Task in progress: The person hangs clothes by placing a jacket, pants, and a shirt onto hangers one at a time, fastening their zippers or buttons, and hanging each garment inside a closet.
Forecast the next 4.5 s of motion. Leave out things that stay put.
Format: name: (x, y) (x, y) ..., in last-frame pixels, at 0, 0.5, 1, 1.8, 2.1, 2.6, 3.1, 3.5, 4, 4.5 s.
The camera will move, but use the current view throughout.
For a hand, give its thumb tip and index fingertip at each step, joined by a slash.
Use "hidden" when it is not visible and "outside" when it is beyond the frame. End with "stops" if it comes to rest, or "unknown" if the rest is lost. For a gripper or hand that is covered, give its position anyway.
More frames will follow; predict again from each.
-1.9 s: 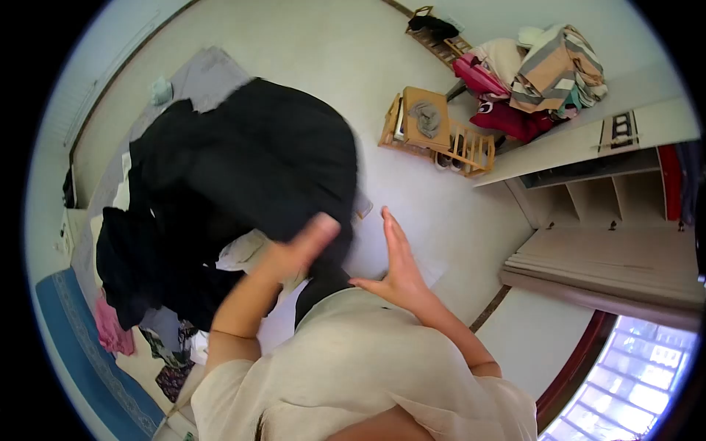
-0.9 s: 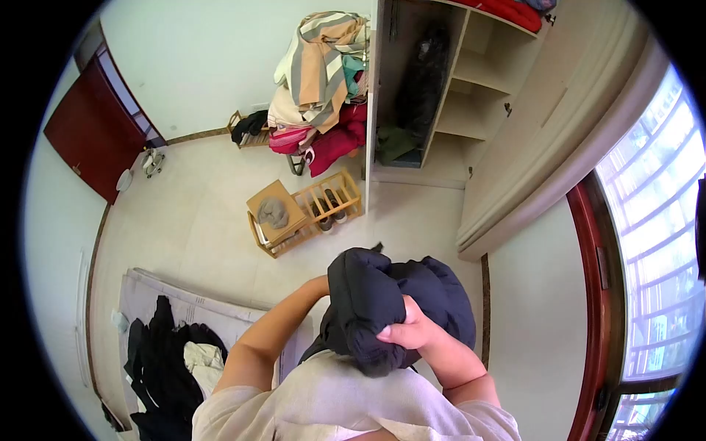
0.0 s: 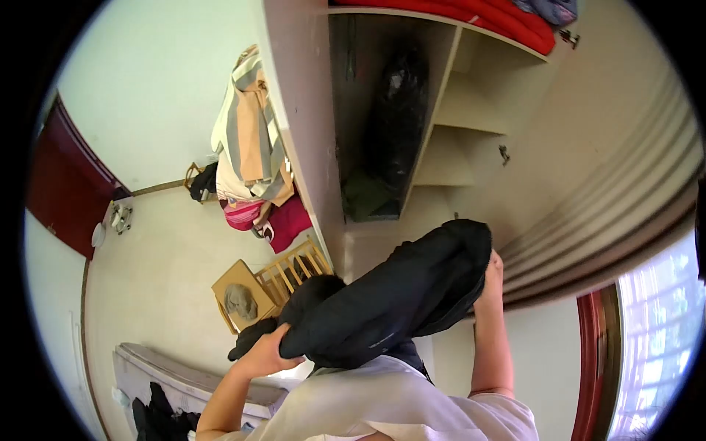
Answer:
black puffer jacket: (381, 303) (377, 200) (376, 207) (373, 237) (346, 284) (333, 333) (370, 347) (419, 350) (413, 350) (370, 356)
purple hanger: hidden hidden (404, 60) (419, 88) (437, 158) (409, 346) (463, 351) (493, 361) (441, 321) (361, 346)
left hand: (303, 361)/(295, 332) (342, 267)/(337, 262) (355, 247)/(353, 243) (345, 285)/(342, 274) (308, 303)/(298, 281) (321, 310)/(310, 290) (431, 381)/(438, 367) (417, 362)/(433, 338) (371, 342)/(366, 331) (301, 382)/(297, 377)
right hand: (484, 248)/(471, 245) (419, 149)/(419, 160) (400, 63)/(402, 66) (421, 124)/(420, 119) (442, 156)/(437, 155) (434, 359)/(426, 351) (423, 358)/(420, 351) (456, 364)/(451, 354) (447, 356)/(463, 320) (449, 280)/(445, 266)

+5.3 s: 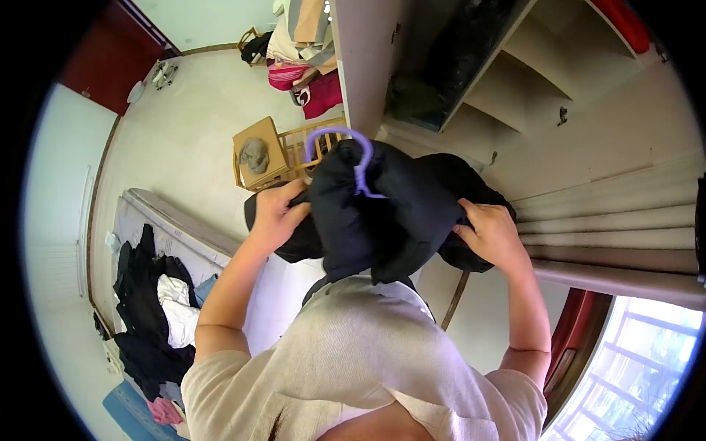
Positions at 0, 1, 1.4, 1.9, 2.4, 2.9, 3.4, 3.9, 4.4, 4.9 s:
black puffer jacket: (381, 215) (258, 315) (181, 374) (130, 380) (129, 350) (177, 322) (172, 332) (140, 352) (124, 366) (125, 363)
purple hanger: (360, 176) (293, 275) (184, 327) (108, 318) (104, 328) hidden hidden hidden (113, 330) (113, 330)
left hand: (309, 206)/(307, 193) (230, 317)/(206, 301) (183, 387)/(170, 384) (137, 407)/(134, 407) (128, 365)/(123, 370) (203, 356)/(210, 357) (188, 360)/(190, 356) (153, 369)/(155, 366) (133, 373)/(136, 371) (133, 367)/(134, 364)
right hand: (455, 225)/(459, 199) (348, 322)/(341, 317) (190, 357)/(187, 355) (110, 333)/(109, 329) (110, 326)/(106, 323) (202, 311)/(207, 302) (188, 330)/(189, 328) (145, 354)/(150, 352) (134, 365)/(134, 365) (133, 362)/(135, 362)

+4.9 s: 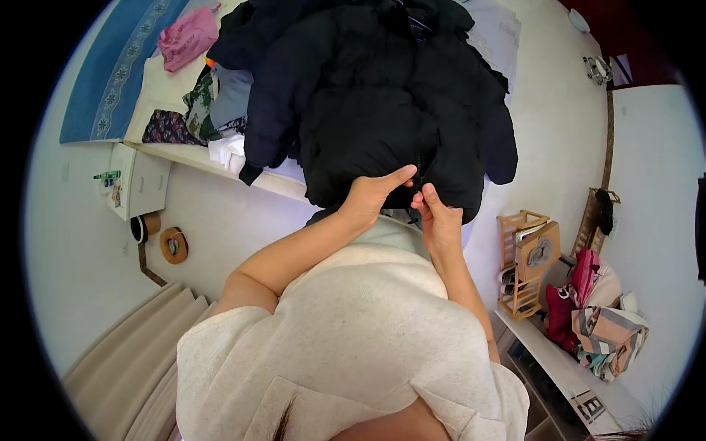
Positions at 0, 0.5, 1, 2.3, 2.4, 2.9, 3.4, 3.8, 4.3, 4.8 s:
black puffer jacket: (392, 105) (390, 109) (375, 104) (397, 108) (393, 109) (393, 107) (397, 95) (374, 100) (370, 102) (388, 104)
left hand: (407, 171)/(411, 172) (402, 183)/(403, 191) (388, 180)/(392, 197) (382, 218)/(377, 222) (382, 222)/(378, 226) (380, 217)/(378, 205) (374, 222)/(373, 206) (344, 221)/(343, 208) (364, 209)/(359, 199) (367, 234)/(356, 218)
right hand: (428, 186)/(423, 184) (423, 181)/(418, 182) (410, 182)/(404, 184) (399, 218)/(400, 212) (401, 223)/(400, 217) (380, 211)/(386, 207) (396, 187)/(397, 181) (369, 184)/(377, 178) (372, 203)/(377, 196) (386, 114)/(382, 116)

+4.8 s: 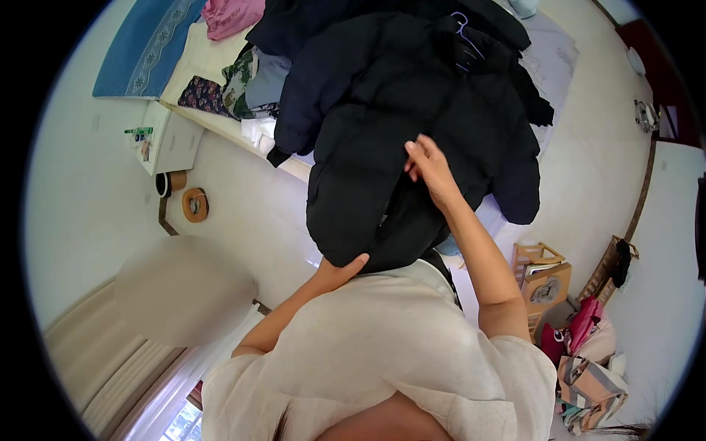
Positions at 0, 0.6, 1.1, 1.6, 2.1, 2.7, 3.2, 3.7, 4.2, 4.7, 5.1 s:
black puffer jacket: (414, 132) (397, 141) (414, 138) (410, 134) (408, 132) (410, 131) (403, 128) (406, 122) (398, 130) (391, 123) (448, 159)
purple hanger: (464, 36) (464, 36) (464, 36) (464, 36) (464, 36) (464, 36) (464, 36) (464, 36) (475, 48) (477, 66) (471, 164)
left hand: (366, 259)/(361, 238) (364, 250)/(357, 229) (369, 257)/(353, 231) (347, 263)/(336, 238) (344, 255)/(334, 229) (335, 257)/(325, 237) (334, 264)/(323, 239) (322, 270)/(309, 247) (305, 252)/(303, 245) (294, 249)/(294, 245) (469, 210)/(486, 181)
right hand: (408, 144)/(407, 142) (381, 241)/(382, 229) (420, 174)/(426, 174) (446, 100)/(450, 99) (439, 134)/(432, 123) (443, 132)/(441, 126) (470, 96)/(475, 95) (510, 38)/(514, 37) (486, 60)/(488, 67) (471, 81)/(474, 82) (485, 184)/(488, 181)

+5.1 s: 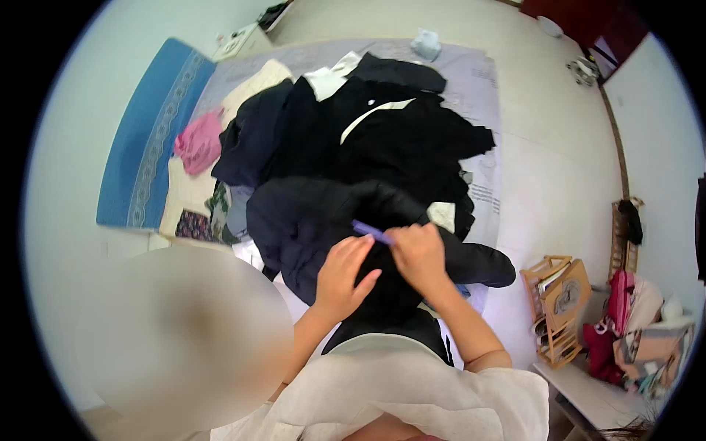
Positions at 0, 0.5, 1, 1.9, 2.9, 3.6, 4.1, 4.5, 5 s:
black puffer jacket: (353, 237) (381, 301) (431, 358) outside (598, 415) (604, 398) (611, 399) stops
purple hanger: (373, 233) outside outside outside hidden hidden hidden hidden hidden
left hand: (376, 270)/(373, 243) (412, 423)/(418, 418) outside outside (599, 427)/(600, 424) (587, 423)/(590, 418) (584, 425)/(588, 420) (581, 429)/(584, 424) (540, 439)/(543, 433)
right hand: (395, 242)/(394, 239) (425, 436)/(461, 430) outside outside unknown

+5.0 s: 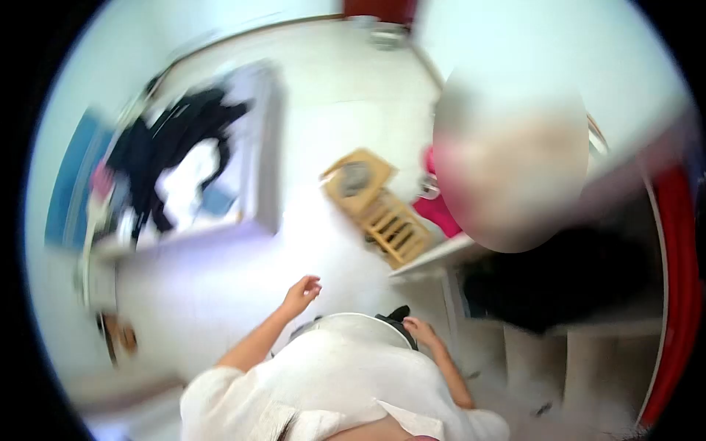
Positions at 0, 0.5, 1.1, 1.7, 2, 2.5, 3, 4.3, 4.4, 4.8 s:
black pants: (182, 132) (182, 132) (182, 132) (182, 132) (177, 140) (141, 133) (135, 137) (110, 186) (111, 193) (120, 227)
left hand: (317, 290)/(318, 281) (214, 288)/(217, 287) (140, 253)/(142, 252) (114, 208)/(116, 208) (118, 234)/(120, 232) (120, 168)/(126, 168) (116, 131)/(119, 128) (94, 165)/(98, 162) (91, 169)/(95, 168) (101, 211)/(105, 216)
right hand: (405, 325)/(405, 319) (331, 302)/(332, 301) (224, 191)/(227, 193) (179, 179)/(181, 182) (172, 158)/(182, 156) (129, 157)/(132, 158) (136, 136)/(142, 135) (99, 173)/(102, 169) (100, 185)/(100, 184) (100, 227)/(101, 229)

